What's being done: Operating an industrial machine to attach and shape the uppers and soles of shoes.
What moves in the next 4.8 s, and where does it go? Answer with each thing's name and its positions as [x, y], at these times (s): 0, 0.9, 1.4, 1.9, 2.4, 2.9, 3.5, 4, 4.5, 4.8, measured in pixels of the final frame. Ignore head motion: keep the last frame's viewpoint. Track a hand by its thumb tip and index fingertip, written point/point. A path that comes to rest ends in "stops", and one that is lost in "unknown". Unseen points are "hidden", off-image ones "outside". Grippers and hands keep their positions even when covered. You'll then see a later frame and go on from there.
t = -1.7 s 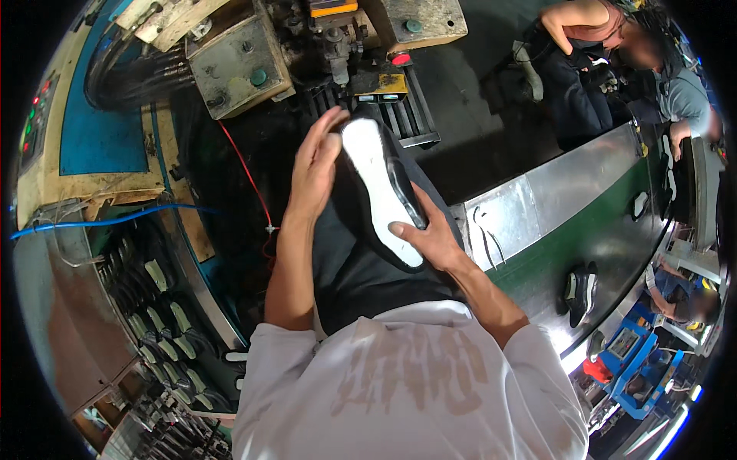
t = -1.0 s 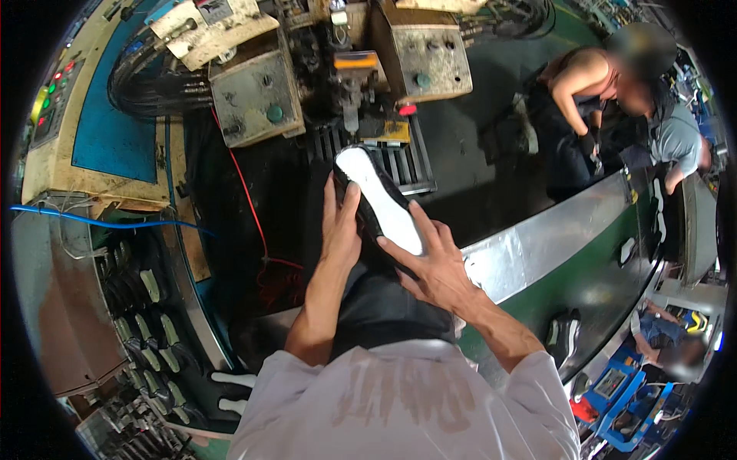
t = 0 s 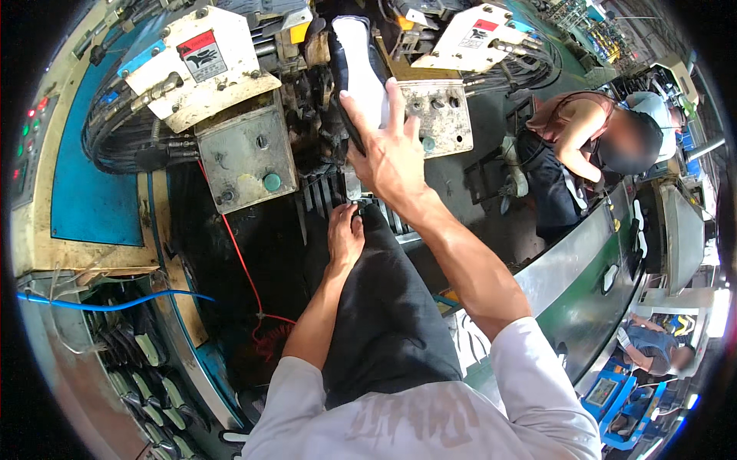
black shoe with white insole: [359, 80] [366, 99] [366, 99] [366, 99] [366, 99] [361, 75] [347, 6] outside [366, 13] [366, 13]
left hand: [359, 219]/[354, 206] [335, 250]/[333, 236] [324, 252]/[322, 240] [320, 253]/[318, 241] [325, 248]/[321, 237] [326, 248]/[324, 238] [329, 252]/[326, 241] [331, 250]/[331, 238] [311, 237]/[312, 226] [305, 231]/[307, 217]
right hand: [356, 147]/[343, 99] [363, 173]/[360, 162] [349, 187]/[351, 170] [346, 191]/[352, 171] [353, 223]/[340, 193] [352, 131]/[348, 90] [330, 34]/[328, 10] [331, 35]/[336, 4] [497, 365]/[499, 360] [501, 419]/[515, 419]

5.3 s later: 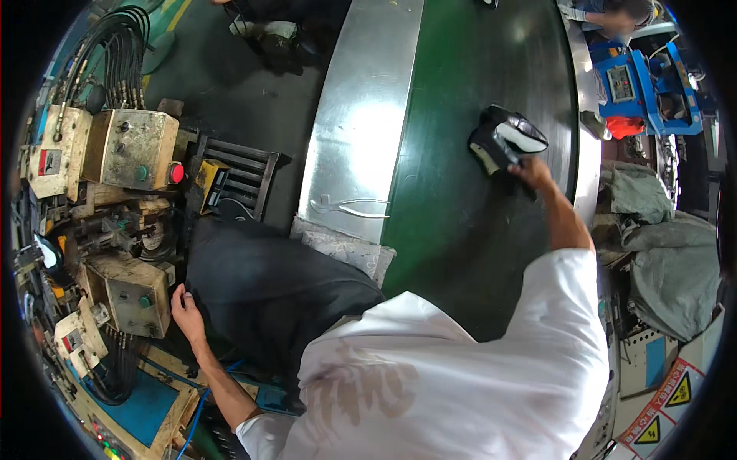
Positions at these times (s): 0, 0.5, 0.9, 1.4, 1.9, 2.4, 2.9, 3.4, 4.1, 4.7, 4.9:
black shoe with white insole: [48, 253] [48, 253] [48, 253] [48, 253] [48, 253] [48, 253] [48, 253] [48, 253] [95, 329] [228, 352] [222, 352]
black shoe with white insole: [497, 156] [453, 209] [245, 269] [190, 333] [203, 346] [211, 342] [211, 342] [185, 320] [48, 280] [63, 280] [63, 286]
left hand: [187, 292]/[182, 283] [296, 206]/[297, 192] [195, 214]/[210, 192] [182, 336]/[163, 325] [213, 355]/[187, 328] [203, 324]/[204, 313] [203, 319]/[200, 313] [164, 309]/[164, 302] [105, 330]/[108, 293] [226, 348]/[231, 328] [223, 347]/[229, 328]
right hand: [508, 170]/[518, 156] [451, 234]/[465, 210] [264, 283]/[287, 235] [258, 317]/[226, 261] [263, 297]/[216, 267] [272, 325]/[231, 337] [267, 314]/[243, 333] [257, 315]/[224, 311] [100, 266]/[76, 268] [109, 271]/[85, 268] [109, 270]/[83, 271]

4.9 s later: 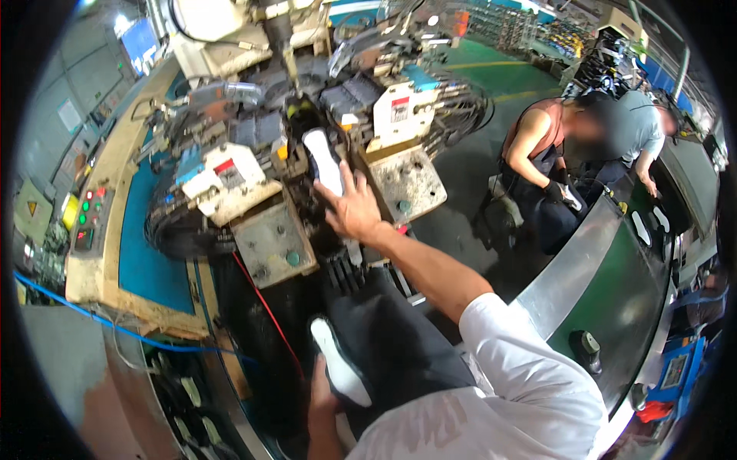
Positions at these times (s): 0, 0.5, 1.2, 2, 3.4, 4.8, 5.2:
black shoe with white insole: [340, 362] [343, 348] [344, 283] [296, 404] hidden hidden hidden
black shoe with white insole: [325, 167] [314, 146] [318, 145] stops
black shoe with white insole: hidden hidden hidden hidden hidden [548, 402] [487, 337]
left hand: [318, 357]/[334, 351] [325, 347]/[339, 345] [328, 297]/[349, 295] [305, 395]/[287, 385] outside [475, 344]/[483, 337] [473, 305]/[477, 286]
right hand: [331, 215]/[317, 182] [324, 187]/[311, 159] [316, 173]/[311, 150] [341, 349]/[336, 341] [373, 332]/[367, 330] [533, 407]/[547, 409] [474, 352]/[487, 330]

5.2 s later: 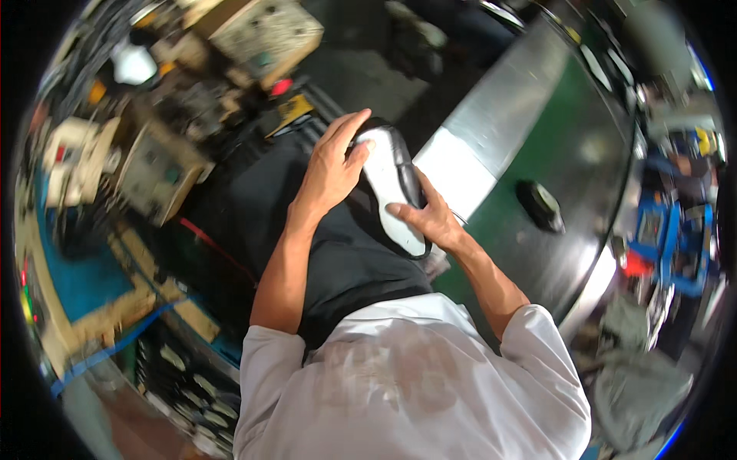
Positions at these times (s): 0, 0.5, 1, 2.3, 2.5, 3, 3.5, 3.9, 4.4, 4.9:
black shoe with white insole: [389, 190] [300, 232] [308, 233] [271, 249] [282, 249] [291, 218] [286, 222] [293, 215] [291, 211] [293, 216]
metal lasting pliers: [433, 202] [433, 202] [433, 202] [433, 202] [433, 202] [432, 198] [436, 192] [285, 175] [283, 187] [259, 174]
left hand: [367, 145]/[366, 117] [258, 215]/[251, 192] [273, 221]/[268, 197] [231, 250]/[219, 224] [262, 237]/[237, 220] [279, 204]/[260, 199] [269, 216]/[270, 211] [287, 209]/[268, 202] [287, 211]/[261, 206] [272, 202]/[270, 207]
right hand: [394, 207]/[411, 172] [306, 248]/[309, 208] [310, 250]/[317, 212] [279, 268]/[276, 222] [284, 266]/[280, 225] [441, 200]/[448, 178] [438, 186]/[433, 185] [306, 180]/[324, 182] [300, 189]/[313, 178] [284, 177]/[293, 165]

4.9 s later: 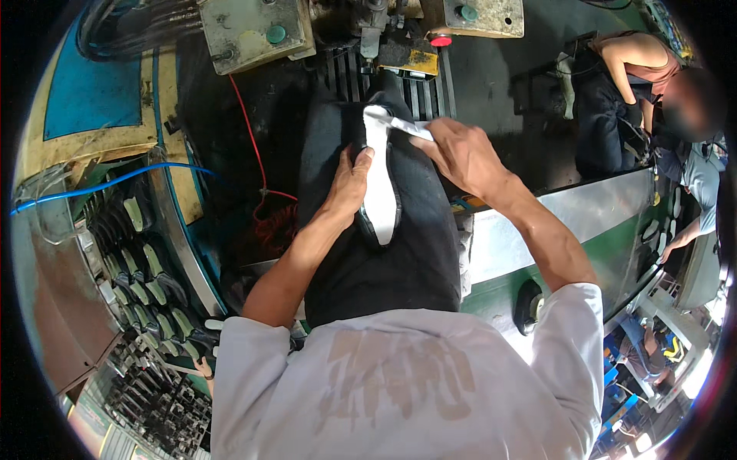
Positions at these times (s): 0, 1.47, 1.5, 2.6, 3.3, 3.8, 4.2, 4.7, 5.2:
black shoe with white insole: hidden hidden hidden outside [284, 127] [313, 175] stops
black shoe with white insole: [378, 175] [366, 186] [365, 185] [481, 111] outside outside outside outside outside
metal lasting pliers: [403, 125] [416, 146] [436, 155] hidden hidden hidden hidden hidden hidden
left hand: [373, 148]/[355, 144] [356, 167]/[361, 155] [355, 164]/[362, 155] [318, 15]/[311, 7] [238, 113]/[284, 98] [284, 162]/[307, 157] [289, 164]/[310, 158] [293, 164]/[312, 157] [291, 162]/[298, 162]
right hand: [418, 145]/[433, 141] [422, 160]/[435, 166] [434, 169]/[446, 174] [453, 190]/[461, 139] outside outside outside outside outside

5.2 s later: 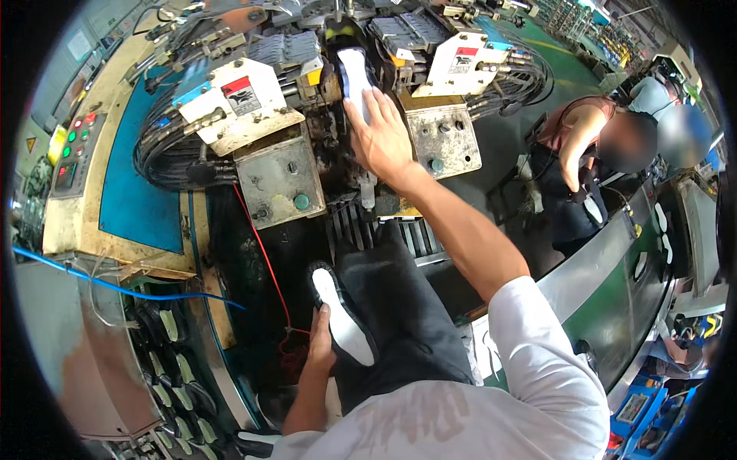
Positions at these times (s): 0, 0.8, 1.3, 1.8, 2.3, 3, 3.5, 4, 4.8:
black shoe with white insole: [342, 315] [369, 281] [362, 318] [281, 453] outside hidden hidden hidden hidden
black shoe with white insole: [355, 87] hidden hidden hidden hidden hidden [422, 88] [422, 88] hidden
black shoe with white insole: [523, 390] [523, 390] [523, 390] [523, 390] [523, 390] [523, 390] [523, 390] [540, 377] [436, 347]
left hand: [323, 305]/[323, 305] [346, 269]/[377, 270] [352, 327]/[349, 304] [280, 459]/outside outside [318, 346]/[307, 327] [450, 325]/[454, 319] [461, 319]/[465, 310] [411, 291]/[415, 280]
right hand: [356, 133]/[348, 101] [355, 118]/[352, 94] [348, 285]/[351, 264] outside outside [474, 306]/[469, 300] [510, 432]/[533, 418] [536, 374]/[525, 370] [419, 300]/[427, 275]

